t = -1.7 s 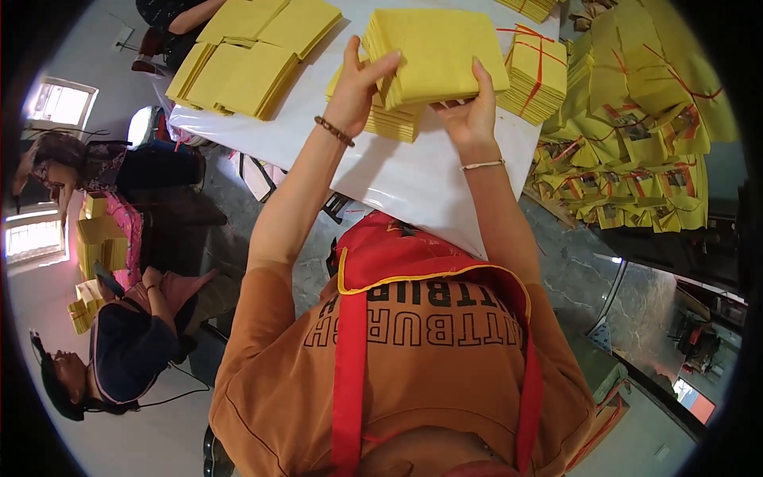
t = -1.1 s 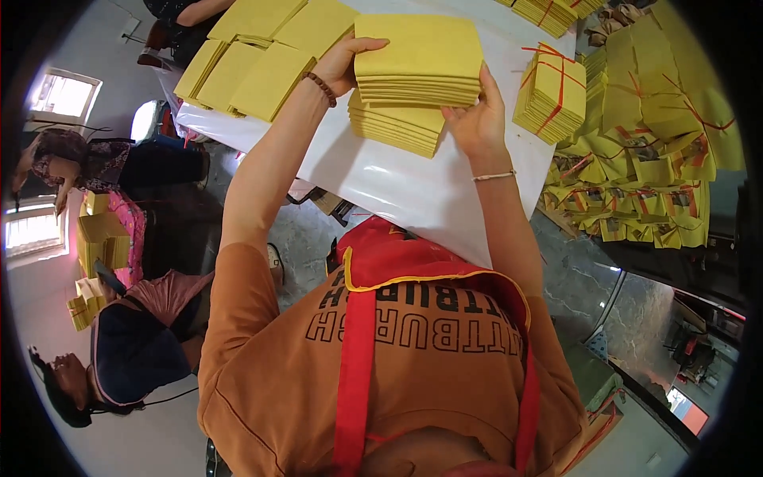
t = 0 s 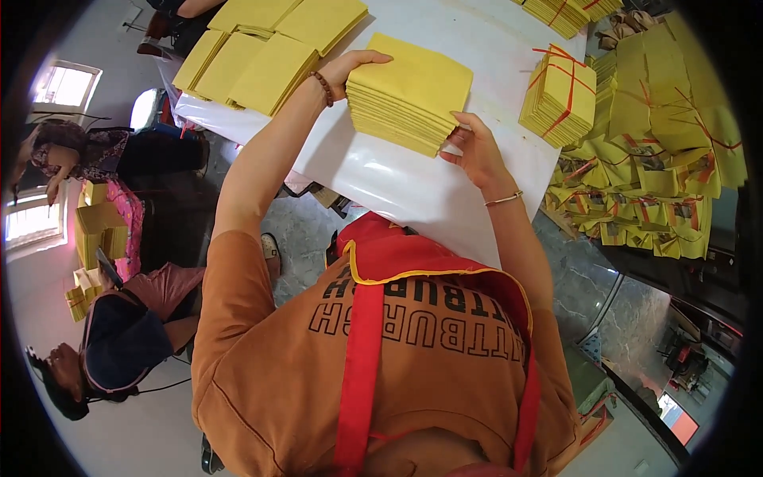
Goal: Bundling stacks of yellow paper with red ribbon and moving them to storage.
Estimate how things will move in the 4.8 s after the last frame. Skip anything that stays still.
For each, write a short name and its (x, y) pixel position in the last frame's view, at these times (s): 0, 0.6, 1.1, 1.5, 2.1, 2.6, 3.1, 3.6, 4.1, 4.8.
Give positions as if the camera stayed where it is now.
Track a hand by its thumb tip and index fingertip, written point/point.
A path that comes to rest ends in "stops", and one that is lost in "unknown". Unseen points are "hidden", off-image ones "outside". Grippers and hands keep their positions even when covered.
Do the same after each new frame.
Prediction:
stack of yellow paper: (409, 86) (429, 32) (477, 24) (436, 43) (413, 82) (408, 88) (410, 92) (410, 92) (400, 108) (400, 83)
left hand: (389, 57)/(395, 68) outside (369, 33)/(343, 10) (378, 39)/(407, 56) (409, 119)/(413, 107) (407, 127)/(413, 116) (376, 85)/(352, 59) (381, 82)/(365, 62) (332, 105)/(314, 92) (448, 196)/(446, 189)
right hand: (459, 112)/(450, 117) (532, 67)/(504, 61) (525, 49)/(500, 29) (469, 29)/(449, 37) (432, 49)/(424, 64) (425, 58)/(418, 73) (421, 61)/(415, 74) (413, 59)/(406, 60) (420, 90)/(414, 77) (424, 102)/(420, 85)

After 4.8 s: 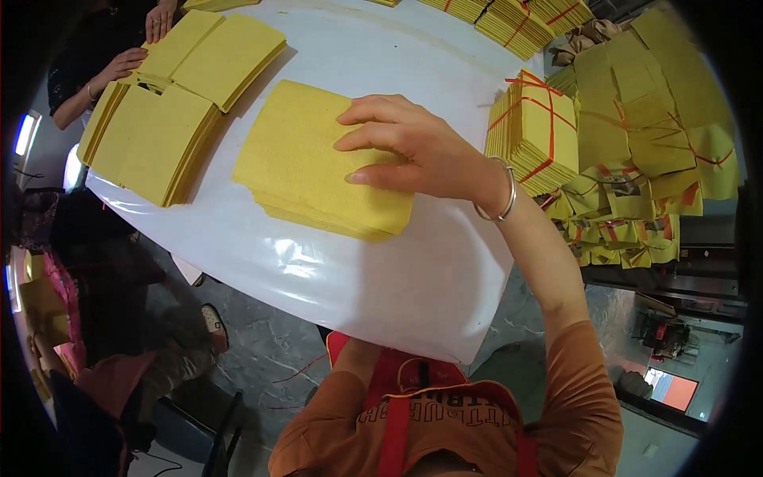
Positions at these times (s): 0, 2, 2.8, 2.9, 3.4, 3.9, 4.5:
stack of yellow paper: (322, 157) (322, 157) (322, 157) (322, 157) (322, 157) (343, 155) (349, 206)
red ribbon: hidden hidden (343, 140) (341, 147) (348, 142) (358, 156) (353, 206)
right hand: (358, 179)/(350, 151) (354, 168)/(342, 125) (366, 47)/(345, 75) (359, 48)/(346, 77) (346, 69)/(344, 100) (351, 127)/(347, 138) (359, 178)/(333, 187)

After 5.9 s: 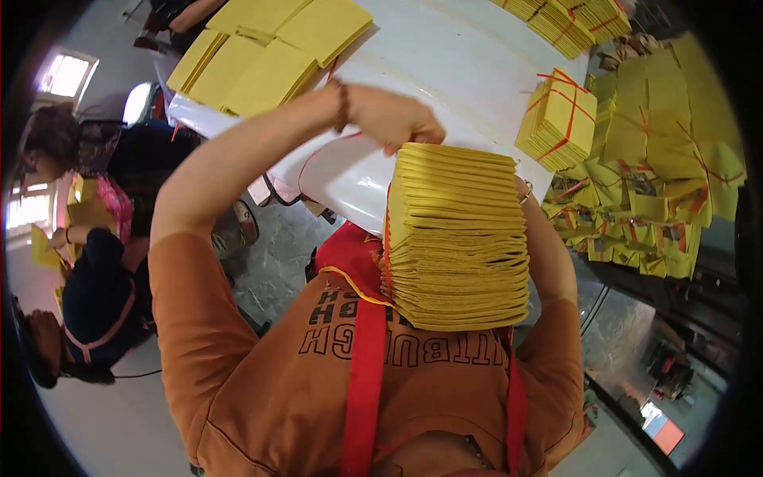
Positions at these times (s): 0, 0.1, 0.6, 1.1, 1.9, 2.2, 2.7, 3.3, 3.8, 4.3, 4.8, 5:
stack of yellow paper: (458, 236) (456, 239) (460, 244) (458, 241) (452, 245) (463, 224) (419, 211) (411, 153) (430, 157) (430, 160) stops
red ribbon: (387, 233) (392, 241) (404, 237) (391, 236) (382, 232) (353, 160) (409, 258) (401, 152) (425, 155) (428, 157) stops
left hand: (408, 158)/(426, 160) (422, 144)/(442, 143) (475, 168)/(510, 160) (423, 158)/(434, 158) (492, 182)/(500, 163) (455, 302)/(462, 228) (393, 214)/(417, 159) (367, 138)/(358, 130) (387, 142)/(372, 132) (390, 146)/(374, 131) (395, 149)/(374, 133) (368, 137)/(375, 106)
right hand: (443, 153)/(425, 161) (437, 154)/(419, 162) (442, 162)/(423, 172) (440, 179)/(420, 187) (430, 190)/(408, 197) (433, 193)/(409, 198) (452, 191)/(424, 193) (475, 169)/(460, 167) (492, 179)/(480, 171) (473, 164)/(474, 168) (446, 133)/(431, 141) (437, 132)/(426, 139)

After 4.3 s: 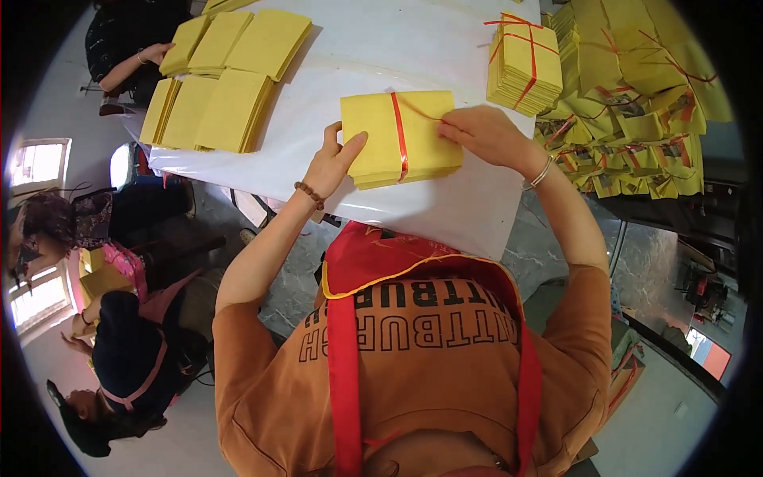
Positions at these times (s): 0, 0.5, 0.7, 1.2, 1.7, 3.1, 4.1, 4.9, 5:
red ribbon: (399, 135) (403, 135) (401, 134) (401, 133) (405, 120) (401, 118) (397, 126) (403, 127) (403, 129)
left hand: (359, 134)/(343, 126) (363, 136)/(343, 127) (332, 132)/(331, 101) (426, 94)/(442, 82) (371, 109)/(363, 109) (411, 99)/(412, 97) (384, 116)/(375, 112) (409, 112)/(416, 104) (404, 114)/(412, 108)
right hand: (443, 128)/(446, 132) (406, 105)/(396, 117) (398, 108)/(391, 117) (397, 115)/(390, 122) (422, 119)/(418, 121) (436, 118)/(436, 113) (428, 140)/(435, 142) (417, 132)/(416, 127) (417, 131)/(416, 127)

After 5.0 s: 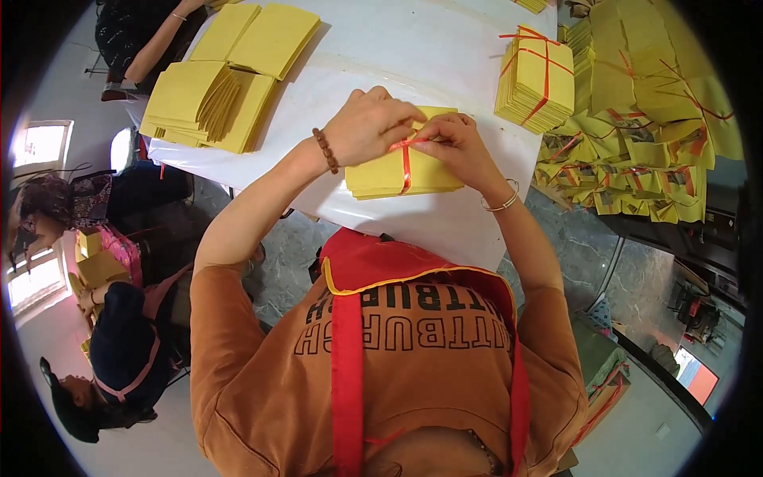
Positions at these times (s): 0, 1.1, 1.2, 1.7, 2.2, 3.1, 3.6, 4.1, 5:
stack of yellow paper: (403, 155) (403, 155) (403, 155) (403, 155) (403, 155) (428, 151) stops
red ribbon: (405, 143) (412, 142) (412, 138) (412, 139) (407, 138) (432, 141) stops
left hand: (408, 128)/(416, 122) (405, 141)/(401, 137) (407, 138)/(404, 132) (406, 132)/(405, 129) (394, 126)/(387, 117) (363, 132)/(381, 125) (369, 146)/(379, 114) (368, 132)/(380, 115) (400, 151)/(388, 112)
right hand: (420, 146)/(419, 141) (425, 138)/(425, 135) (424, 135)/(422, 132) (430, 141)/(428, 137) (435, 157)/(432, 151) (489, 158)/(473, 138) (480, 175)/(485, 155) (474, 179)/(485, 164) (477, 162)/(481, 163)

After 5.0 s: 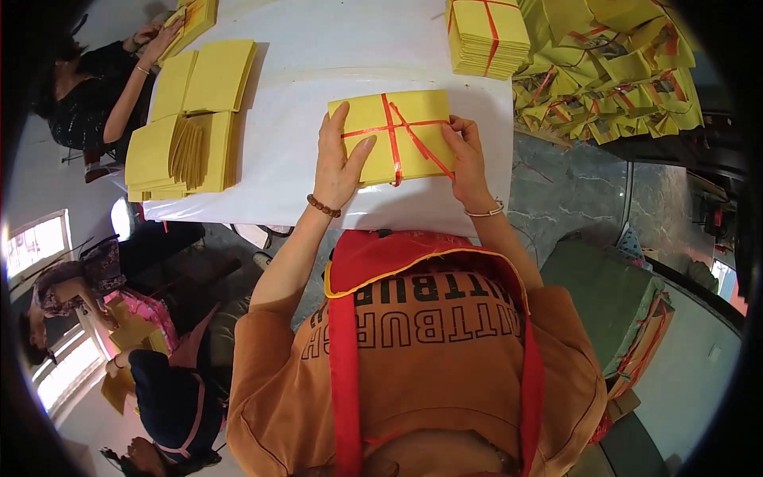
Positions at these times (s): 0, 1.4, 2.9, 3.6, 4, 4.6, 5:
stack of yellow paper: (391, 136) (418, 136) (413, 151) (403, 139) (388, 113) (370, 85) (416, 10)
red ribbon: (391, 126) (420, 132) (410, 156) (399, 160) (384, 114) (368, 78) (417, 3)
left hand: (365, 141)/(342, 107) (332, 125)/(360, 104) (414, 144)/(398, 97) (335, 119)/(370, 114) (299, 65)/(342, 67) (326, 123)/(348, 110) (362, 8)/(389, 15)
right hand: (446, 127)/(451, 127) (495, 137)/(472, 111) (464, 99)/(461, 87) (468, 112)/(446, 101) (444, 96)/(419, 99) (424, 74)/(414, 67) (432, 66)/(451, 37)

